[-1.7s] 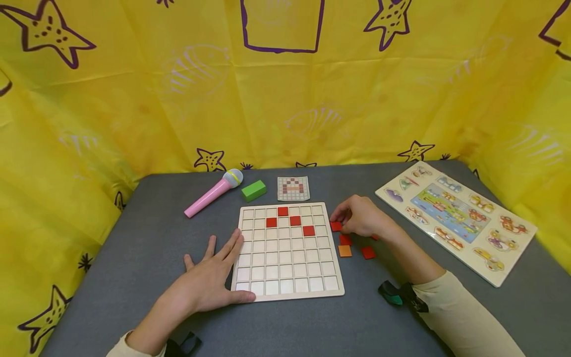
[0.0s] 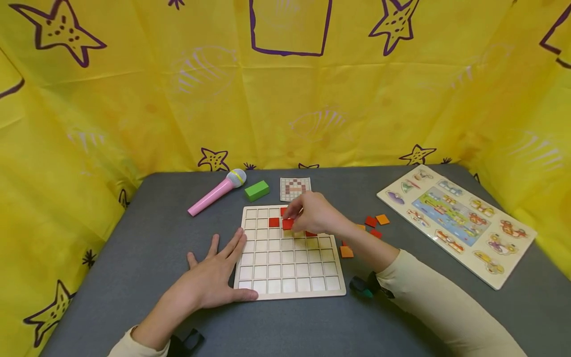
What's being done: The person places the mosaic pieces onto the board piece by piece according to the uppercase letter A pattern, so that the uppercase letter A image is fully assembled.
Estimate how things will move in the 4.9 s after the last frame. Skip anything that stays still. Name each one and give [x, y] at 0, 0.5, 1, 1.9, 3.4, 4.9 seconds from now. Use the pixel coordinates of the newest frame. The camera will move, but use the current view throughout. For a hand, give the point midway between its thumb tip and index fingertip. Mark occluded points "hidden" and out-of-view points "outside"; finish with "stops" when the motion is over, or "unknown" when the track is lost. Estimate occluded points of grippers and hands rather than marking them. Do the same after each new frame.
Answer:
red square mosaic tile: [288, 224] [267, 228] [264, 232] stops
right hand: [287, 228] [267, 233] [261, 235] [259, 237] [289, 225] [345, 243]

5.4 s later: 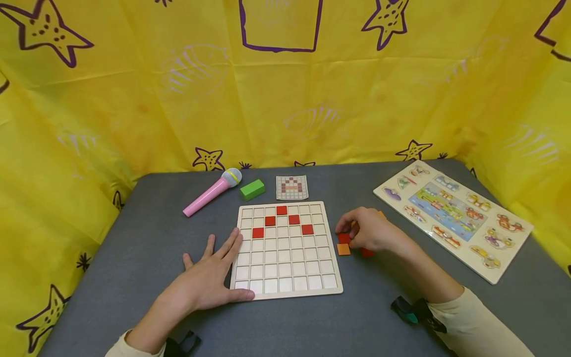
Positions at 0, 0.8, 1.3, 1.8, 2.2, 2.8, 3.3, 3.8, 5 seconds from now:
red square mosaic tile: [344, 238] [344, 238] [342, 235] [336, 233] [323, 234] [311, 239] stops
right hand: [343, 241] [344, 240] [343, 237] [337, 234] [324, 238] [311, 242] stops

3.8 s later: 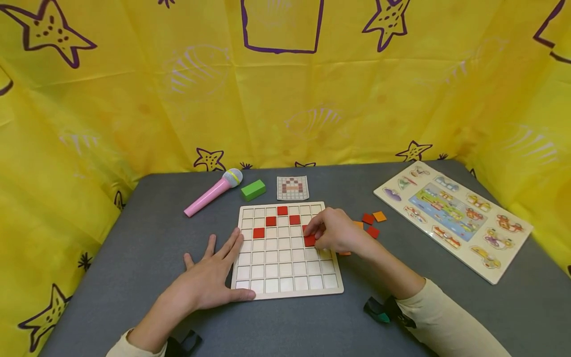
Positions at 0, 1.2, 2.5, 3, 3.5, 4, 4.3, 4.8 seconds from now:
right hand: [310, 244] [309, 242] [354, 245] [363, 251] stops

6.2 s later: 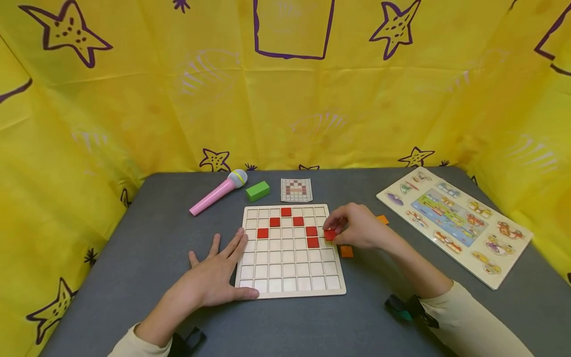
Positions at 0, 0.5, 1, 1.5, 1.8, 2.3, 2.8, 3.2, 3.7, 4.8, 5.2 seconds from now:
red square mosaic tile: [330, 235] [306, 232] [282, 238] [266, 242] stops
right hand: [329, 238] [304, 236] [279, 242] [264, 246] [261, 247] [259, 248] [259, 248] [265, 246] [278, 238] [345, 229] [361, 229]

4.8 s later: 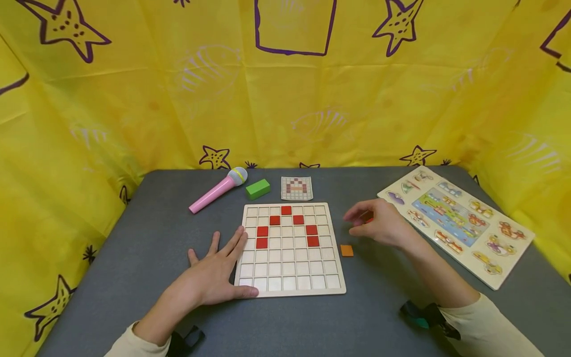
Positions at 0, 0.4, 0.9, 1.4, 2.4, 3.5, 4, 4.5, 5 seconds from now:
red square mosaic tile: [376, 235] [376, 235] [376, 235] [375, 233] [374, 234] [338, 237] [325, 242] [317, 247] [315, 251]
right hand: [346, 228] [361, 228] [371, 232] [373, 235] [373, 237] [337, 240] [323, 246] [316, 251] [315, 255]

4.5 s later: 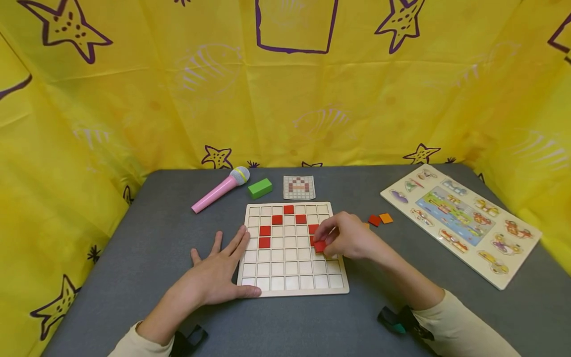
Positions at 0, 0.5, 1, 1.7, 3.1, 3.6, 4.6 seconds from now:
right hand: [319, 251] [318, 254] [315, 257] [314, 258] [348, 222] [366, 217] [370, 224]

